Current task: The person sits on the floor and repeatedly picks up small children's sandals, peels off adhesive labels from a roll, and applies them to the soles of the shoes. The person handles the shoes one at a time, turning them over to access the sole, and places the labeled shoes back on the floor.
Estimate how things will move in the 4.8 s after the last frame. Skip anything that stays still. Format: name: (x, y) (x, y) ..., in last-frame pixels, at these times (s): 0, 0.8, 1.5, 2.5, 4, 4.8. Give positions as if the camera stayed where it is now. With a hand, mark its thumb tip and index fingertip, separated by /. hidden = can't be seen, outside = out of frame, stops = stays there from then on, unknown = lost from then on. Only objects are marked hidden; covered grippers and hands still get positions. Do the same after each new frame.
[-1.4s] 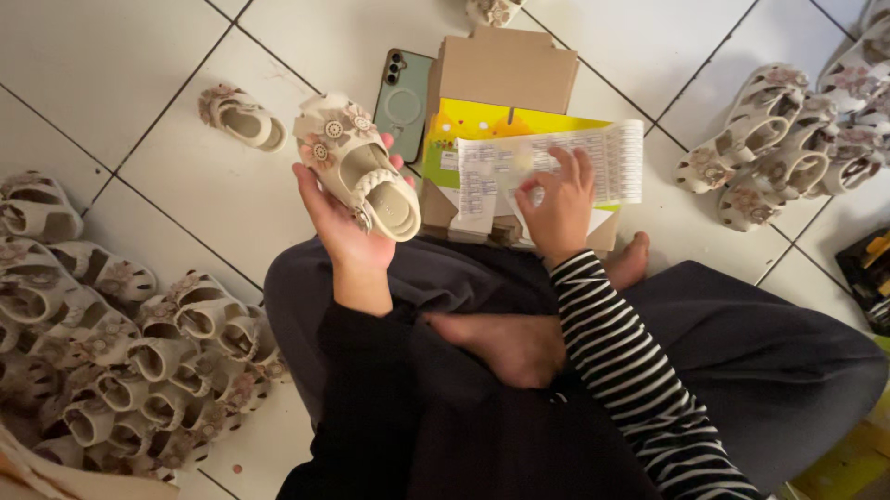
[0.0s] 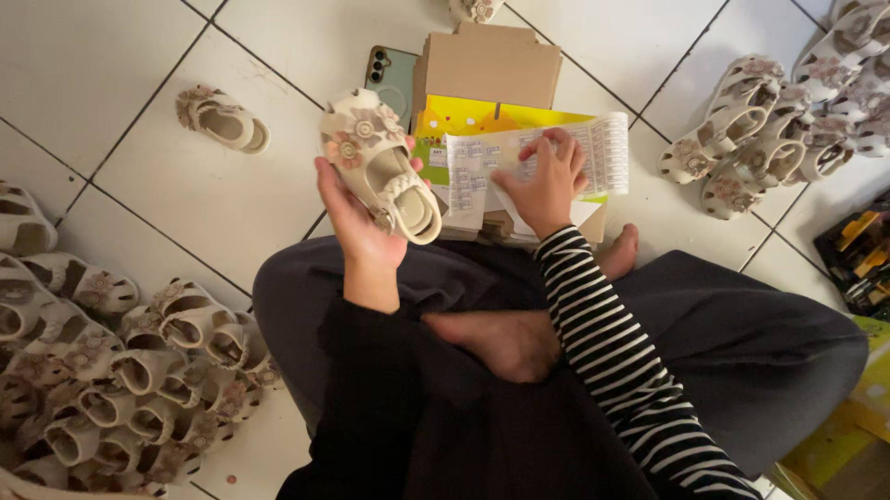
cream child's sandal with flowers: (380, 164) (539, 162) (480, 172) (172, 148) (172, 108) (156, 87)
cream child's sandal with flowers: (222, 121) (222, 121) (222, 121) (222, 121) (222, 121) (264, 36)
left hand: (316, 160)/(381, 125) (430, 184)/(490, 149) (429, 174)/(451, 136) (131, 164)/(136, 147) (163, 135)/(143, 128) (158, 114)/(164, 96)
right hand: (500, 182)/(525, 165) (587, 204)/(554, 181) (550, 233)/(533, 214) (606, 191)/(596, 183) (238, 113)/(200, 69) (316, 52)/(271, 54)

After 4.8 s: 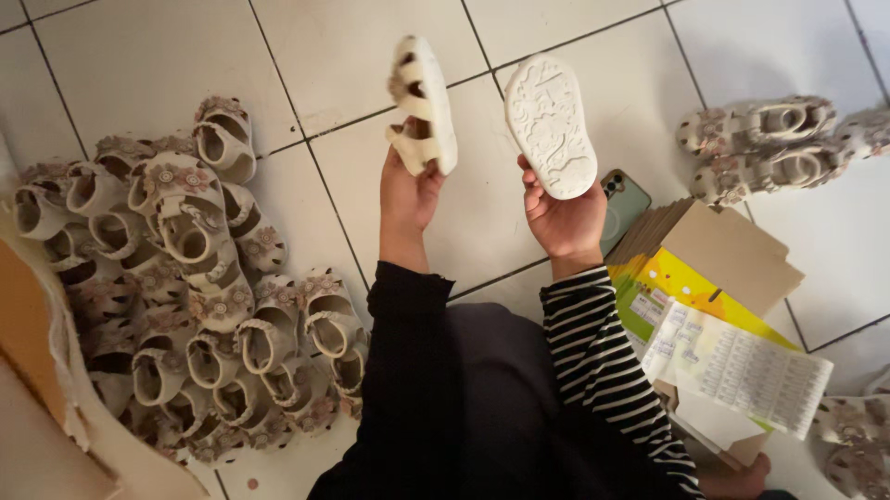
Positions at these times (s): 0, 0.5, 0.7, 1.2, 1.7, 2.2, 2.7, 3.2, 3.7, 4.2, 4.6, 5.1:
cream child's sandal with flowers: (423, 107) (368, 130) (363, 132) (406, 112) (526, 158) (531, 147) stops
cream child's sandal with flowers: (551, 125) (509, 93) (503, 81) stops
cream child's sandal with flowers: (224, 139) (224, 139) (224, 139) (224, 139) (224, 139) (224, 139) (224, 139) (350, 131) (469, 99) (466, 112) stops
left hand: (407, 128)/(418, 114) (378, 148)/(413, 136) (374, 150)/(404, 132) (397, 141)/(404, 126) (454, 141)/(441, 109) (431, 146)/(419, 123) (264, 156)/(204, 128) (375, 147)/(349, 154) (505, 127)/(462, 101) (397, 367)/(394, 351) (332, 368)/(329, 360) (315, 394)/(285, 373)
right hand: (581, 159)/(543, 140) (554, 114)/(537, 111) (499, 100)/(509, 86) (483, 186)/(504, 129) (524, 198)/(539, 183) (528, 182)/(550, 146) (532, 370)/(531, 347) (643, 412)/(642, 390) (643, 422)/(638, 401) (630, 458)/(623, 441) (618, 489)/(610, 475) (375, 380)/(362, 343)

